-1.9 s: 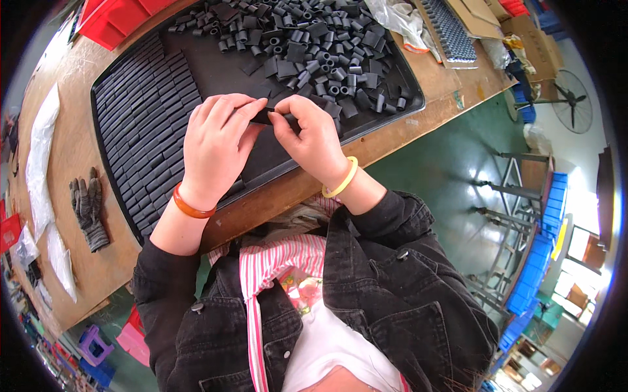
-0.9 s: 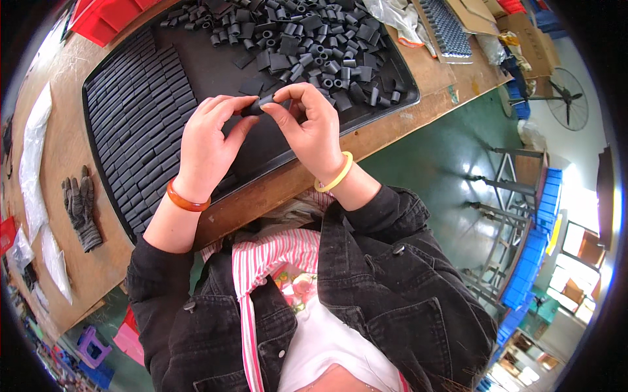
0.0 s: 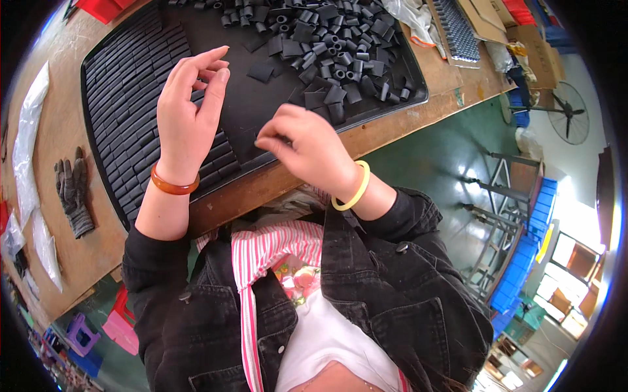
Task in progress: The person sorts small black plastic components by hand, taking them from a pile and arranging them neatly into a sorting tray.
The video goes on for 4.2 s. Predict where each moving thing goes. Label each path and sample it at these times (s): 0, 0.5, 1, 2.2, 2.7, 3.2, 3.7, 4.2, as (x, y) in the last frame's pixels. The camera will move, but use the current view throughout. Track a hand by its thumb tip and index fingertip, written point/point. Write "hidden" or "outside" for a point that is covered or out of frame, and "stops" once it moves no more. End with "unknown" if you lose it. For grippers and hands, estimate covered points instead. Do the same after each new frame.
black plastic sleeve: (253, 118) (245, 154) stops
black plastic sleeve: hidden hidden hidden (259, 87) (263, 90) (258, 91) (249, 128) (244, 148)
small gray tube: hidden hidden hidden (302, 91) (283, 85) (268, 86) hidden hidden
left hand: (222, 73)/(227, 52) (227, 76)/(235, 58) (233, 77)/(241, 61) (256, 98)/(256, 85) (259, 102)/(261, 85) (261, 103)/(260, 82) (227, 74)/(227, 55) (226, 72)/(230, 55)
right hand: (264, 143)/(268, 140) (255, 155)/(264, 147) (257, 153)/(271, 143) (297, 96)/(289, 84) (284, 93)/(285, 74) (273, 97)/(281, 86) (260, 125)/(266, 121) (253, 139)/(255, 132)

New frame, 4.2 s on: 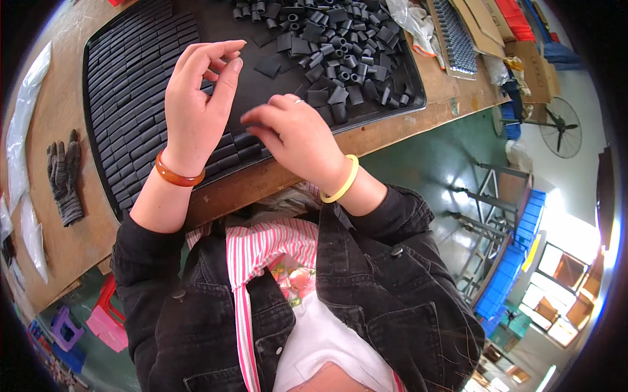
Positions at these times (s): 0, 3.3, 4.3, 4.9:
left hand: (236, 62)/(242, 45) (250, 67)/(252, 56) (222, 63)/(229, 47) (228, 63)/(234, 51)

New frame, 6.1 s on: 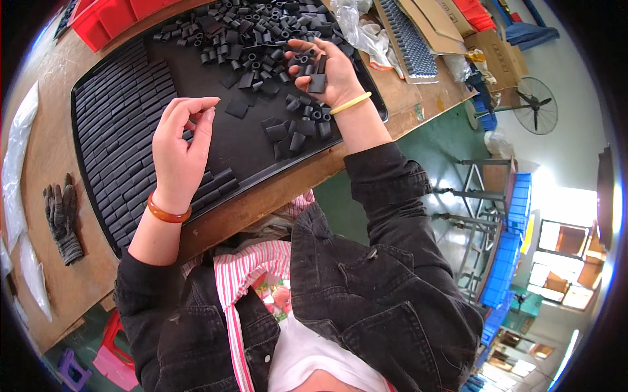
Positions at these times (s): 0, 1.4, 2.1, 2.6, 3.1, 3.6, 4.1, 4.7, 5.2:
handful of small gray tubes: (306, 65) (245, 112) (259, 127) (263, 135) (266, 129) (270, 123) (278, 133) (271, 149) (274, 150)
black plastic sleeve: (317, 84) (258, 124) (223, 108) (237, 113) (229, 112) (241, 125) (236, 118) (238, 122) (229, 123)
left hand: (209, 111)/(215, 103) (246, 146)/(251, 122) (208, 112)/(212, 102) (221, 121)/(225, 103) (217, 115)/(218, 99) (236, 138)/(242, 111) (232, 133)/(237, 109) (238, 136)/(240, 109) (234, 134)/(235, 111)
right hand: (313, 40)/(290, 42) (258, 92)/(236, 97) (254, 95)/(240, 105) (249, 105)/(248, 109) (255, 103)/(247, 104) (249, 130)/(252, 131) (270, 111)/(255, 128) (251, 120)/(241, 127) (249, 122)/(237, 125)

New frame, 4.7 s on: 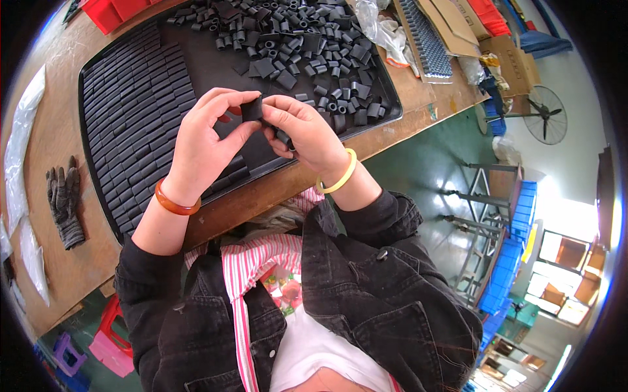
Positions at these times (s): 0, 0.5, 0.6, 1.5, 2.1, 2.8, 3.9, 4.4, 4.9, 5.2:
handful of small gray tubes: (284, 138) (287, 139) (289, 138) (291, 125) (292, 115) hidden hidden (294, 109) stops

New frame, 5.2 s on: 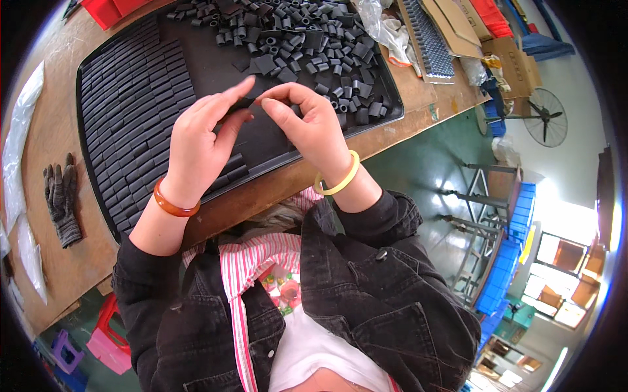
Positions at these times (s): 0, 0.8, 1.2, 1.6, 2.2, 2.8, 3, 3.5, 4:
black plastic sleeve: (242, 104) (251, 103) (254, 105) (255, 106) (255, 107) (255, 109) (258, 112) (249, 102) (246, 107)
left hand: (243, 115)/(255, 83) (249, 120)/(253, 90) (254, 123)/(258, 92) (253, 124)/(258, 93) (252, 124)/(259, 94) (251, 124)/(259, 95) (252, 125)/(262, 96) (246, 115)/(250, 93) (249, 120)/(250, 98)
right hand: (264, 109)/(260, 105) (270, 106)/(267, 109) (269, 106)/(262, 108) (270, 103)/(263, 106) (271, 101)/(263, 106) (268, 104)/(262, 108) (267, 107)/(267, 105) (274, 98)/(273, 94) (257, 101)/(266, 99)

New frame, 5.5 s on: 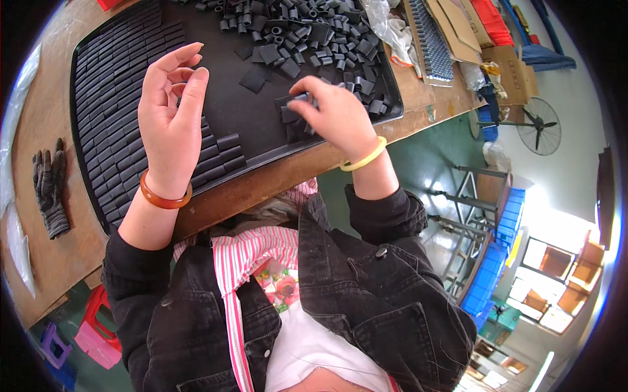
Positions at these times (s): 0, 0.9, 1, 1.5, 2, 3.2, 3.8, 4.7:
handful of small gray tubes: hidden (288, 108) (287, 108) (297, 123) (293, 96) hidden hidden hidden
black plastic sleeve: (291, 114) (252, 97) (250, 95) (248, 92) (246, 93) (223, 134) (224, 133) hidden
black plastic sleeve: hidden hidden hidden hidden hidden hidden (295, 128) (260, 103)
left hand: (202, 73)/(196, 48) (244, 109)/(257, 77) (241, 108)/(255, 74) (244, 103)/(253, 84) (243, 102)/(253, 82) (207, 78)/(202, 50) (207, 79)/(205, 55) (255, 118)/(263, 88)
right hand: (293, 102)/(296, 93) (260, 106)/(265, 107) (266, 102)/(264, 103) (284, 86)/(274, 87) (262, 88)/(273, 81) (229, 125)/(243, 126) (305, 119)/(315, 110) (264, 109)/(274, 103)

